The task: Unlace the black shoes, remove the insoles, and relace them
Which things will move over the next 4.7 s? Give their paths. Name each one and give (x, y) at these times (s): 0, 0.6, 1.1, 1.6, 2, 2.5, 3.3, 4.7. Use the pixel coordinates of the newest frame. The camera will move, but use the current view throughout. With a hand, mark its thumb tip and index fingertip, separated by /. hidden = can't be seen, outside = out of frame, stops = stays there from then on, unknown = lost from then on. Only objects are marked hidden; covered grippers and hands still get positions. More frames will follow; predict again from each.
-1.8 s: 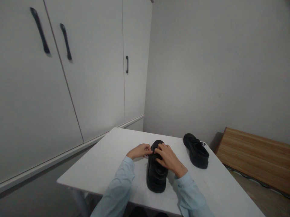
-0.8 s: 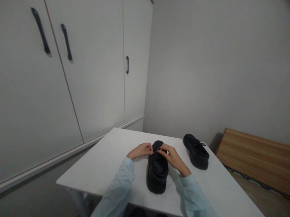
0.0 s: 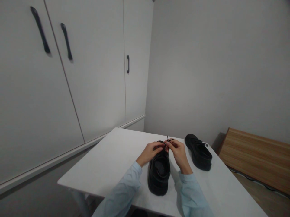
black shoelace: (166, 143) (163, 145) (162, 147) (161, 147) (162, 147) (164, 147) (166, 149) (162, 152)
left hand: (163, 148)/(165, 146) (166, 148)/(166, 150) (164, 148)/(162, 143) (162, 145)/(163, 143) (163, 145)/(163, 142) (165, 152)/(163, 146) (164, 151)/(163, 150) (154, 138)/(153, 143)
right hand: (166, 142)/(165, 145) (164, 147)/(162, 142) (164, 148)/(164, 150) (161, 151)/(158, 150) (162, 149)/(160, 149) (165, 146)/(165, 147) (169, 144)/(170, 146) (173, 144)/(174, 149)

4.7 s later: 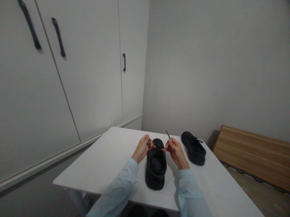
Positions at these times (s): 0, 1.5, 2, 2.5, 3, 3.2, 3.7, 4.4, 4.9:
left hand: (150, 135)/(149, 140) (158, 151)/(156, 147) (158, 152)/(155, 149) (158, 152)/(155, 151) (156, 151)/(155, 150) (152, 151)/(154, 149) (152, 146)/(155, 147) (158, 146)/(158, 146) (160, 147)/(159, 148)
right hand: (169, 140)/(169, 145) (166, 143)/(169, 142) (161, 152)/(166, 153) (165, 151)/(161, 153) (163, 148)/(158, 147) (163, 148)/(158, 146) (162, 148)/(158, 147) stops

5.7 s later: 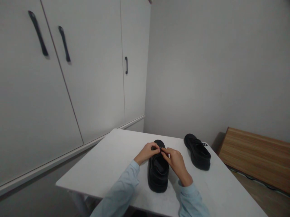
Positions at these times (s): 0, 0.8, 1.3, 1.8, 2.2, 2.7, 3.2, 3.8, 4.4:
left hand: (160, 151)/(160, 151) (159, 151)/(159, 151) (155, 152)/(156, 153) (159, 152)/(156, 153) (158, 150)/(156, 152) (156, 151)/(154, 152) (154, 154)/(152, 154) (156, 151)/(152, 153) (151, 143)/(150, 147)
right hand: (163, 152)/(160, 150) (162, 151)/(163, 152) (165, 153)/(165, 154) (162, 152)/(165, 155) (163, 149)/(166, 153) (165, 149)/(167, 153) (165, 151)/(168, 155) (165, 152)/(167, 155) (164, 158)/(164, 156)

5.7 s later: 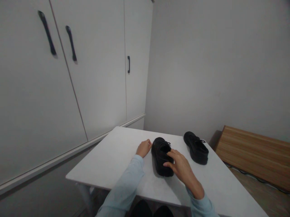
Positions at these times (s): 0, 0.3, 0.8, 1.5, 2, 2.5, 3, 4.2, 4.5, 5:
black lace-up shoe: (163, 157) (170, 151) (179, 145) (181, 144) (180, 143) stops
black shoelace: (165, 144) (173, 139) (182, 137) stops
left hand: (152, 144)/(151, 145) (151, 144)/(151, 145) (151, 144)/(151, 145) (151, 145)/(151, 146) (151, 145)/(152, 146) (156, 151)/(156, 151) stops
right hand: (165, 161)/(166, 160) (172, 151)/(172, 148) (184, 148)/(184, 146) (186, 150)/(187, 147) (169, 147)/(167, 145) (156, 159)/(153, 160) (156, 160)/(154, 161) (182, 142)/(181, 138) (181, 147)/(183, 143) (181, 145)/(182, 144)

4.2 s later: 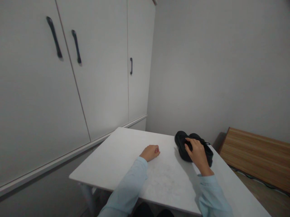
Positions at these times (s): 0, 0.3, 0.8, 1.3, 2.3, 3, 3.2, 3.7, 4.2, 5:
black lace-up shoe: (183, 146) (183, 146) (182, 146) (171, 157) (163, 163) stops
black shoelace: (186, 137) (186, 137) (185, 139) (174, 148) (167, 151) (166, 150) (167, 150) (167, 149) (170, 148) (174, 151)
left hand: (158, 153)/(158, 153) (158, 153)/(158, 153) (158, 152)/(158, 152) (156, 146)/(156, 147) (166, 151)/(167, 145) (165, 152)/(167, 145) (166, 154)/(167, 144) stops
right hand: (186, 144)/(185, 140) (184, 149)/(187, 144) (185, 147)/(185, 146) (169, 160)/(169, 159) (161, 171)/(162, 166) (167, 152)/(166, 150) (167, 151)/(168, 150) (169, 150)/(170, 152) (176, 146)/(176, 149) (184, 143)/(183, 147)

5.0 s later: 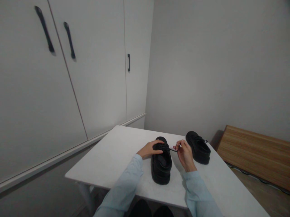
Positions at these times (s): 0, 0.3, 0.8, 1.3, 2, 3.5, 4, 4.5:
black shoelace: (171, 149) (172, 146) (165, 148) (162, 147) (162, 147) (164, 150) (164, 148) (165, 147)
left hand: (163, 152)/(165, 143) (163, 152)/(165, 143) (161, 147)/(161, 147) (155, 139)/(155, 138) (152, 137)/(152, 134) (163, 153)/(163, 147) (164, 151)/(164, 147) (165, 149)/(164, 147)
right hand: (182, 140)/(180, 145) (183, 141)/(182, 144) (172, 144)/(171, 144) (168, 147)/(165, 146) (166, 149)/(167, 151) (166, 151)/(164, 150) (166, 149)/(166, 149) (170, 145)/(169, 145)

